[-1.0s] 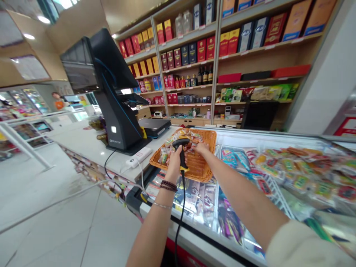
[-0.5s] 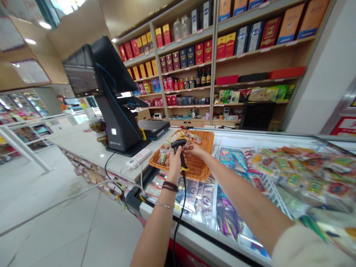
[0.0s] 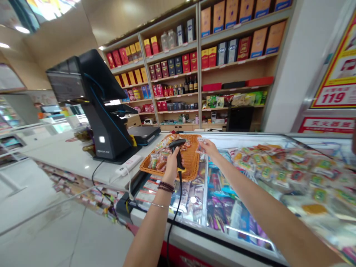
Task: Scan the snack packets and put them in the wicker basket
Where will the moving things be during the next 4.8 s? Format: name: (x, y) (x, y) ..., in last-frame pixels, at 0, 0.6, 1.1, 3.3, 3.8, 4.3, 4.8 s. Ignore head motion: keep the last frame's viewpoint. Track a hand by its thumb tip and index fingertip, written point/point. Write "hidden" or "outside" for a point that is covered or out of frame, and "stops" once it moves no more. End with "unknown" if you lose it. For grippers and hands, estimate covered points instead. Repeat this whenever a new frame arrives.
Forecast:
black handheld barcode scanner: (178, 148) (232, 160) (231, 163) (169, 151) (170, 151) (180, 146) (228, 158)
small clear reddish snack packet: (201, 145) (247, 159) (246, 162) hidden hidden hidden hidden
clear brown snack packet: hidden hidden hidden (180, 149) (178, 157) (206, 157) (243, 160)
left hand: (181, 143)/(179, 154) (241, 161)/(232, 169) (239, 164)/(231, 170) (173, 145)/(171, 155) (174, 146)/(172, 155) (185, 141)/(182, 152) (237, 156)/(230, 167)
right hand: (194, 141)/(198, 143) (239, 158)/(243, 152) (237, 161)/(241, 154) (184, 152)/(180, 146) (181, 162)/(178, 160) (203, 151)/(206, 150) (242, 159)/(242, 155)

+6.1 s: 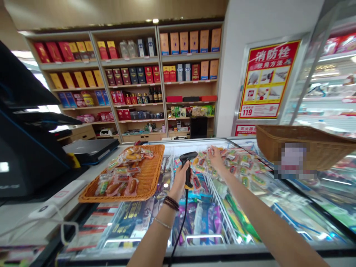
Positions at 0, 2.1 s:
black handheld barcode scanner: (187, 162) (125, 164)
left hand: (193, 157)/(190, 169) (130, 156)/(132, 168)
right hand: (205, 149)/(207, 144) (148, 158)/(154, 159)

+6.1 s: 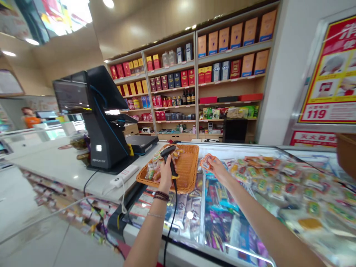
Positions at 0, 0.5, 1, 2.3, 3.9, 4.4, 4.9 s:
black handheld barcode scanner: (168, 156) (216, 167) (218, 170) (220, 170) hidden (207, 162) (221, 169)
orange snack packet: (207, 162) (235, 159) (233, 159) hidden hidden hidden hidden
clear yellow snack packet: hidden hidden hidden hidden (180, 155) (223, 168) (237, 168)
left hand: (173, 152)/(172, 162) (225, 166)/(217, 175) (226, 172)/(219, 181) (227, 171)/(220, 180) unknown
right hand: (203, 157)/(207, 158) (227, 156)/(232, 157) (227, 157)/(232, 158) unknown

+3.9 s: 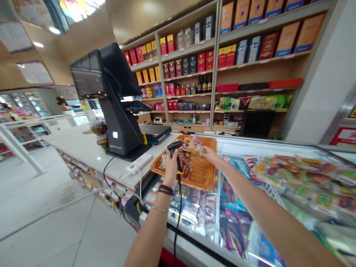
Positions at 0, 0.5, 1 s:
black handheld barcode scanner: hidden (231, 158) (248, 168)
clear yellow snack packet: (195, 148) (247, 166) (265, 168)
right hand: (194, 154)/(195, 151) (246, 166)/(248, 158) (257, 169)/(259, 161)

